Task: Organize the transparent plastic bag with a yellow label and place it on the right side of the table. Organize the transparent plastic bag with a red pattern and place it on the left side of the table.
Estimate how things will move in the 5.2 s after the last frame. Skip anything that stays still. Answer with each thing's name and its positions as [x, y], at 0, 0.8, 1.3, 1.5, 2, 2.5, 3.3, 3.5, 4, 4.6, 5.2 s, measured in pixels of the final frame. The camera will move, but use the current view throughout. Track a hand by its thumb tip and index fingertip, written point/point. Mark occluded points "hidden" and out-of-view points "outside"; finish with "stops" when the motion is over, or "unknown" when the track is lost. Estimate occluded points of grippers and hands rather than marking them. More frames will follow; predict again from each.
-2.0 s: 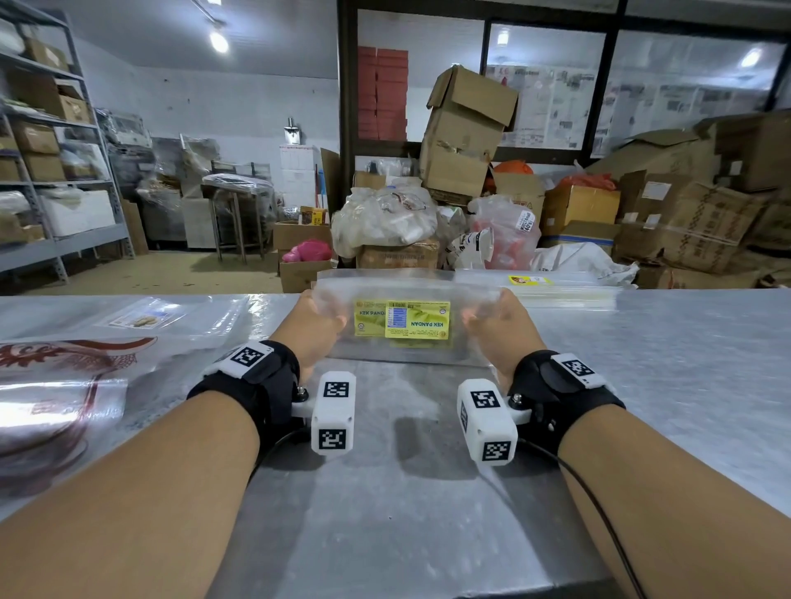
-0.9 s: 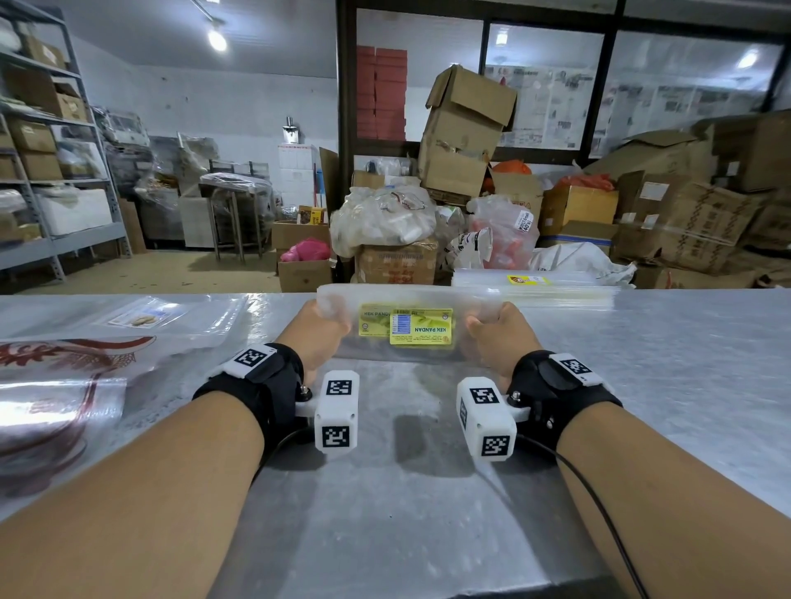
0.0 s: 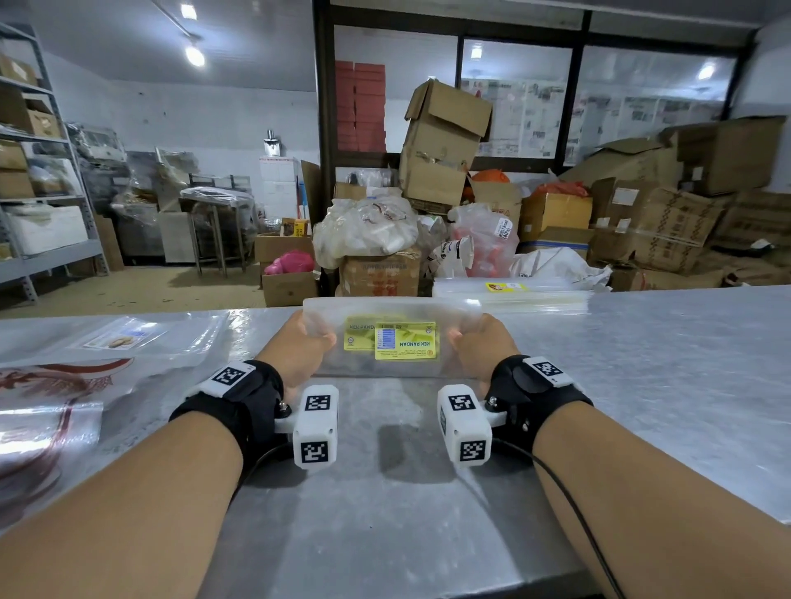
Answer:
clear plastic bags with yellow labels: [391, 337] [575, 419] [672, 442] stops
bunch of clear red-patterned bags: [49, 426] hidden hidden hidden hidden hidden outside outside outside [92, 493] [336, 411]
left hand: [332, 333]/[331, 332] [564, 460]/[514, 423] [676, 492]/[634, 442] [677, 489]/[637, 441] [648, 404]/[591, 399] [255, 333]/[235, 342] outside outside outside outside [287, 417]/[279, 404]
right hand: [453, 332]/[453, 339] [698, 403]/[751, 435] outside outside outside [386, 345]/[390, 356] [27, 432]/[55, 427] [36, 424]/[48, 429] [65, 425]/[83, 435] [187, 435]/[211, 447] [386, 385]/[400, 386]

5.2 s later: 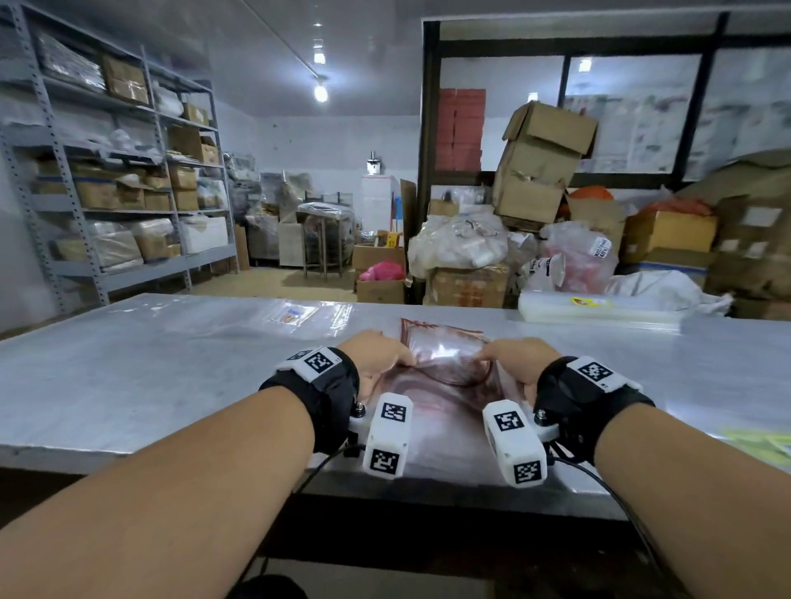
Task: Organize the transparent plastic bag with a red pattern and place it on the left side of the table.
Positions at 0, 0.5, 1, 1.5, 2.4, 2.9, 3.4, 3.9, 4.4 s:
bunch of clear red-patterned bags: [441, 374] [442, 309] [435, 342] [435, 341] [439, 320] [438, 352] [438, 359] [436, 348] [433, 352]
left hand: [411, 370]/[404, 362] [422, 300]/[399, 280] [399, 335]/[401, 316] [403, 329]/[405, 306] [408, 321]/[394, 278] [400, 341]/[393, 327] [397, 332]/[398, 323] [412, 320]/[392, 312] [404, 296]/[408, 318]
right hand: [480, 360]/[489, 364] [468, 288]/[483, 298] [473, 328]/[480, 337] [462, 325]/[462, 338] [481, 300]/[475, 293] [478, 356]/[479, 349] [469, 340]/[491, 333] [482, 299]/[476, 299] [479, 320]/[473, 326]

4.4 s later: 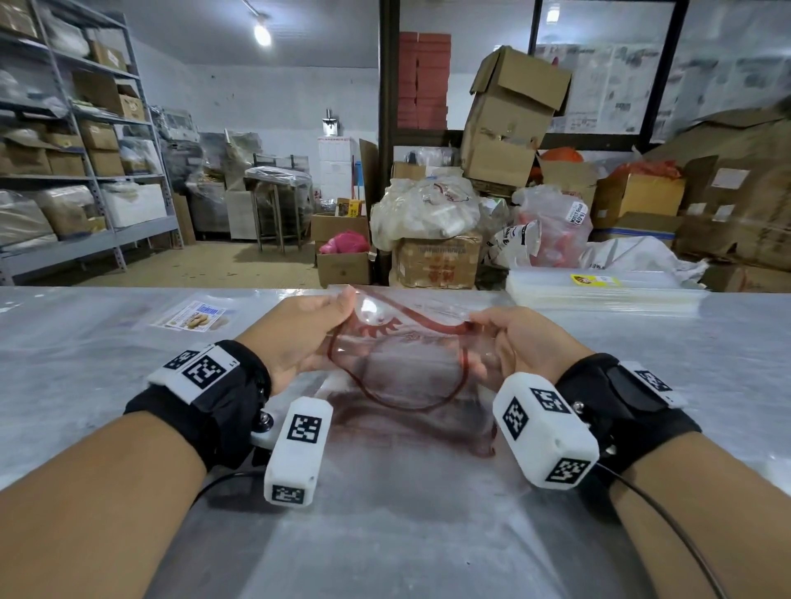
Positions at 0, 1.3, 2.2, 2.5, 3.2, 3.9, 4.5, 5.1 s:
bunch of clear red-patterned bags: [404, 371] [396, 363] [400, 352] [388, 362] [395, 365] [397, 365] [392, 354] [390, 361]
left hand: [356, 289]/[365, 320] [356, 342]/[347, 301] [356, 305]/[365, 298] [343, 317]/[346, 307] [353, 327]/[358, 309] [355, 328]/[350, 303] [352, 291]/[354, 291] [358, 317]/[340, 297]
right hand: [469, 318]/[461, 329] [450, 305]/[460, 307] [466, 325]/[453, 257] [474, 306]/[467, 310] [491, 335]/[497, 327] [458, 335]/[450, 291] [447, 321]/[434, 313] [459, 298]/[467, 302]

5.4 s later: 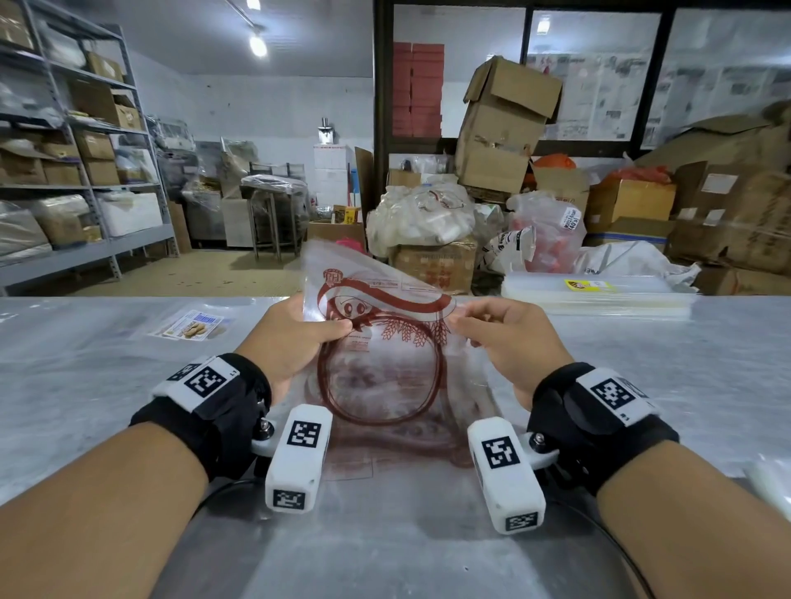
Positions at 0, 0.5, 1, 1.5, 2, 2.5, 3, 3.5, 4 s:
left hand: [352, 329]/[348, 309] [349, 336]/[346, 319] [352, 338]/[347, 316] [355, 337]/[356, 323] [347, 340]/[345, 333] [338, 324]/[339, 319] [337, 327]/[343, 324] [340, 320]/[329, 319] [339, 313]/[334, 308]
right hand: [451, 316]/[452, 320] [453, 303]/[461, 288] [462, 293]/[453, 268] [448, 334]/[435, 316] [482, 299]/[476, 313] [482, 359]/[474, 343] [458, 350]/[464, 350] [460, 320]/[472, 313] [458, 301]/[454, 294]

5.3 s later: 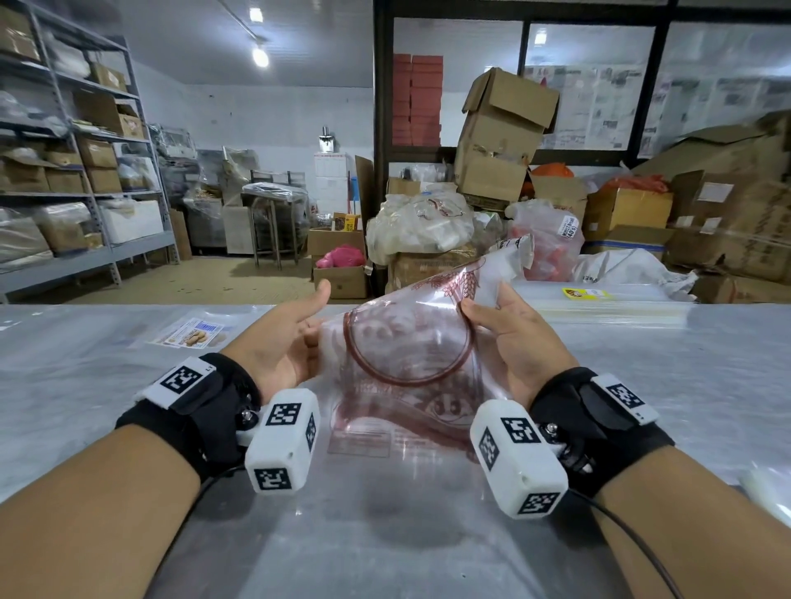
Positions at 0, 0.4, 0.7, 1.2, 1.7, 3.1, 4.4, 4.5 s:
bunch of clear red-patterned bags: [408, 358] [402, 353] [369, 314] [304, 295] [74, 373] outside [20, 399] [16, 400]
left hand: [339, 284]/[346, 330] [341, 283]/[371, 302] [317, 269]/[320, 273] [237, 311]/[187, 274] outside outside outside outside
right hand: [447, 293]/[474, 277] [454, 315]/[461, 275] [450, 285]/[414, 311] [378, 277]/[368, 275] [197, 344]/[192, 351] [189, 397]/[179, 399] [203, 348]/[201, 337] [206, 346]/[191, 339]

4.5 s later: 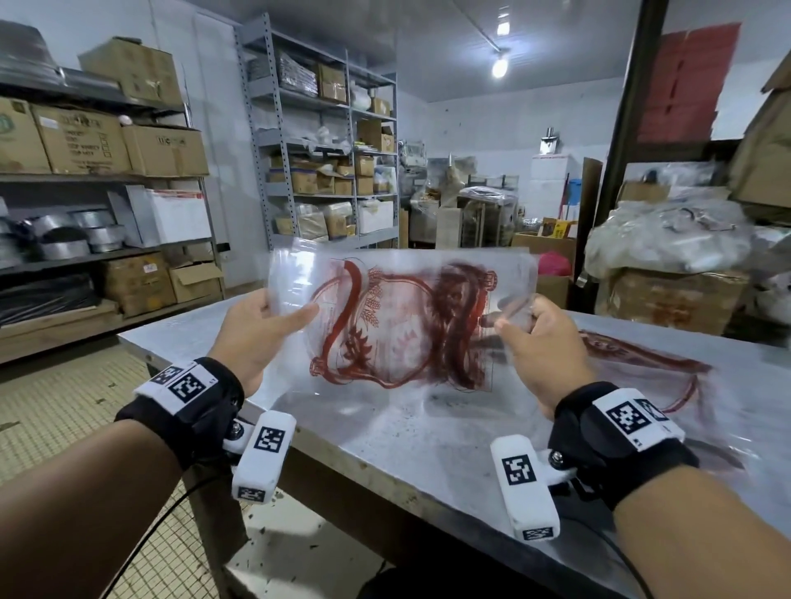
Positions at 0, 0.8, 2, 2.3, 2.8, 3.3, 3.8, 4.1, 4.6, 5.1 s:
bunch of clear red-patterned bags: [398, 324] [403, 331] [419, 344] [414, 378] [437, 378] [425, 380] [416, 357] [418, 341] [412, 324] [406, 326]
single clear red-patterned bag: hidden hidden [303, 311] [299, 282] [382, 354] hidden hidden hidden hidden hidden
left hand: [324, 304]/[307, 292] [287, 301]/[286, 255] [283, 235]/[246, 255] [281, 183]/[259, 211] [346, 301]/[345, 320] [376, 341]/[364, 315] [364, 325]/[334, 309] [359, 348]/[362, 317] [343, 316]/[345, 305] [334, 315]/[321, 283]
right hand: [494, 317]/[491, 310] [506, 319]/[512, 319] [509, 345]/[504, 332] [512, 373]/[513, 367] [507, 371]/[510, 368] [500, 338]/[504, 351] [484, 336]/[483, 317] [480, 340]/[481, 322] [506, 313]/[503, 298] [510, 314]/[507, 307]

